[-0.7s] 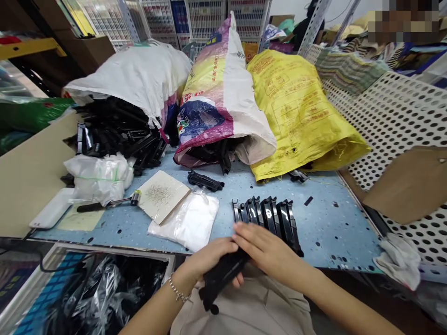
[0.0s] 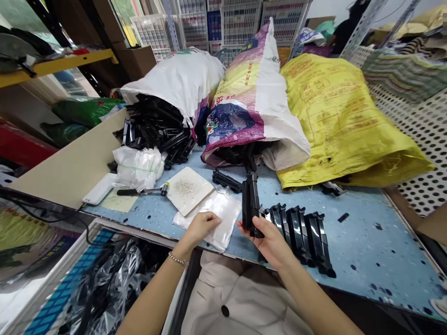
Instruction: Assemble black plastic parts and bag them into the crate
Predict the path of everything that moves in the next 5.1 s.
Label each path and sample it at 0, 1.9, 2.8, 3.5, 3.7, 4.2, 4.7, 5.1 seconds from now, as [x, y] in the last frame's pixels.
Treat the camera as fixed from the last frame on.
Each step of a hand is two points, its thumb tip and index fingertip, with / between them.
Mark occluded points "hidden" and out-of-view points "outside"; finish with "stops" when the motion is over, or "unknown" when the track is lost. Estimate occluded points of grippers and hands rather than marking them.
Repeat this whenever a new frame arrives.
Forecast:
black plastic part: [266, 216] [265, 234] [258, 227] [246, 238] [242, 234] [178, 273] hidden hidden
black plastic part: [280, 226] [280, 226] [280, 226] [280, 226] [280, 226] [280, 226] [272, 243] [269, 233]
small clear plastic bag: hidden hidden hidden [217, 217] [220, 224] [181, 259] hidden hidden
left hand: [225, 222]/[217, 227] [170, 290]/[171, 300] [223, 221]/[218, 223] [207, 217]/[217, 213] [215, 226]/[228, 212] [175, 292]/[193, 275] unknown
right hand: [253, 219]/[246, 220] [271, 241]/[269, 225] [269, 236]/[265, 219] [253, 250]/[242, 250] [251, 247]/[241, 246] [247, 255]/[230, 240] [279, 219]/[259, 221] [283, 218]/[270, 214]

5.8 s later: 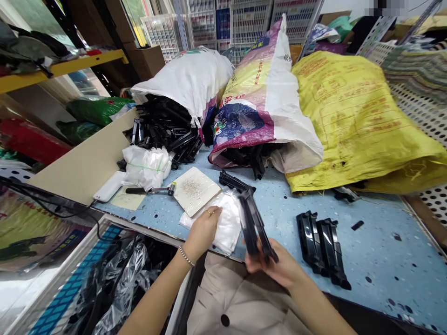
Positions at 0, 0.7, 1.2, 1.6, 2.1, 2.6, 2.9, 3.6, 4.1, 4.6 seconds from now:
black plastic part: [256, 226] [154, 288] hidden hidden hidden hidden hidden hidden hidden hidden
black plastic part: [312, 242] [312, 242] [293, 253] [280, 225] [250, 200] [244, 245] [243, 246] hidden hidden hidden
black plastic part: [333, 251] [333, 251] [333, 251] [333, 251] [333, 251] [333, 251] [333, 251] [332, 255] [286, 222] [260, 199]
small clear plastic bag: [225, 220] [164, 264] hidden hidden hidden hidden hidden hidden hidden hidden
left hand: [213, 223]/[224, 215] [154, 287]/[166, 280] [181, 256]/[174, 268] [232, 225]/[231, 228] [222, 221]/[225, 223] [212, 225]/[222, 202] [217, 240]/[229, 212] unknown
right hand: [254, 243]/[245, 247] [270, 247]/[254, 235] [297, 227]/[278, 226] [290, 228]/[284, 220] [246, 210]/[242, 211] [252, 252]/[240, 260] [245, 244]/[240, 250] [342, 234]/[316, 227] [299, 233]/[292, 224] [259, 219]/[255, 220]

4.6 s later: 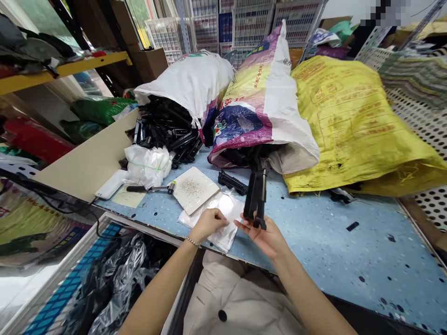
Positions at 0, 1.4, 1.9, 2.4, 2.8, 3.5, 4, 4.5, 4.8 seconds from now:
black plastic part: [256, 196] [236, 239] [158, 283] hidden hidden hidden hidden hidden hidden
black plastic part: [234, 183] [234, 183] [234, 183] [238, 185] [257, 226] [277, 234] [297, 244] [311, 247] [311, 247]
black plastic part: hidden hidden hidden hidden hidden hidden hidden [264, 204] [282, 225]
small clear plastic bag: [225, 223] [225, 220] [166, 262] hidden hidden hidden hidden hidden hidden
left hand: [228, 223]/[224, 224] [214, 233]/[230, 210] [148, 305]/[164, 299] [172, 262]/[168, 267] [265, 225]/[261, 215] [278, 215]/[279, 223] [296, 238]/[293, 219] [260, 198]/[261, 196] [274, 213]/[281, 224]
right hand: [255, 216]/[252, 218] [242, 251]/[233, 259] [230, 234]/[224, 227] [244, 194]/[242, 188] [278, 229]/[271, 212] [271, 259]/[272, 249] [259, 163]/[263, 165] [275, 209]/[270, 203] [278, 198]/[276, 201]

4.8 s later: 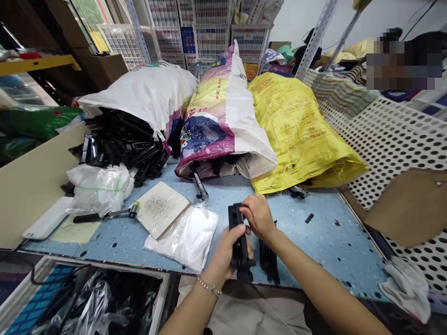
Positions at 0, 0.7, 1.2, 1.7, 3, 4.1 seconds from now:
black plastic part: [240, 242] [255, 250] [270, 246] stops
black plastic part: hidden hidden [217, 216] [221, 233] [250, 248] [250, 248]
black plastic part: hidden hidden hidden hidden [229, 230] [240, 244]
left hand: [239, 224]/[247, 233] [256, 244]/[250, 223] [212, 200]/[220, 199] [218, 207]/[224, 209] [238, 222]/[234, 214] [226, 229]/[223, 216]
right hand: [242, 207]/[242, 210] [217, 159]/[217, 160] [227, 209]/[228, 223] [231, 227]/[229, 223] [240, 204]/[240, 215] [237, 156]/[240, 154]

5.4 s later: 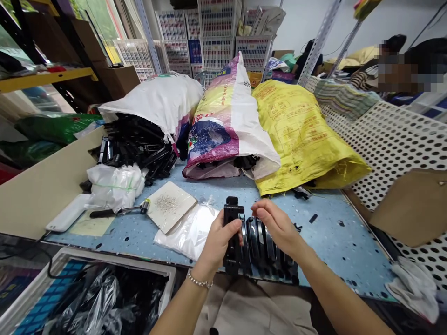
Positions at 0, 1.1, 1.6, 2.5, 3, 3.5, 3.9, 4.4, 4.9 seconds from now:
black plastic part: [245, 248] [245, 248] [245, 248] [245, 248] [245, 248] [245, 248] [245, 248] [245, 248] [231, 240]
black plastic part: [233, 234] [233, 244] [222, 301] [230, 210] [227, 236] [222, 248] [215, 245] hidden hidden
small clear plastic bag: hidden hidden hidden [207, 235] [203, 235] [197, 234] [203, 237] hidden hidden
left hand: [242, 221]/[238, 220] [232, 224]/[225, 218] [247, 291]/[244, 247] [208, 234]/[202, 239] [191, 236]/[201, 220] [181, 244]/[184, 216] [199, 271]/[210, 236] unknown
right hand: [255, 219]/[249, 222] [273, 241]/[274, 225] [248, 304]/[229, 262] [237, 222]/[233, 225] [233, 241]/[222, 248] [235, 247]/[217, 269] [223, 241]/[211, 262] [243, 237]/[226, 232] [245, 229]/[234, 225]

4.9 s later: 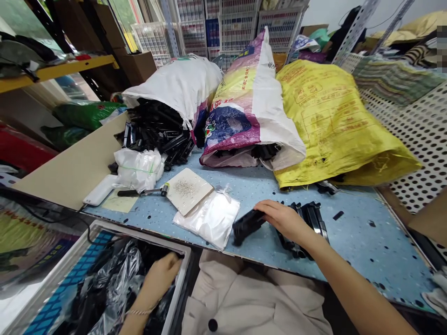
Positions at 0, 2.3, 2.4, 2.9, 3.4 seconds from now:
black plastic part: [284, 238] [264, 228] [256, 216] [252, 196] [249, 210]
left hand: [183, 261]/[182, 270] [148, 263]/[144, 278] [190, 238]/[191, 243] [221, 215]/[220, 222] [208, 217]/[219, 206]
right hand: [263, 217]/[251, 212] [277, 216]/[264, 213] [271, 216]/[262, 209] [254, 210]/[248, 210] [249, 225]/[243, 225]

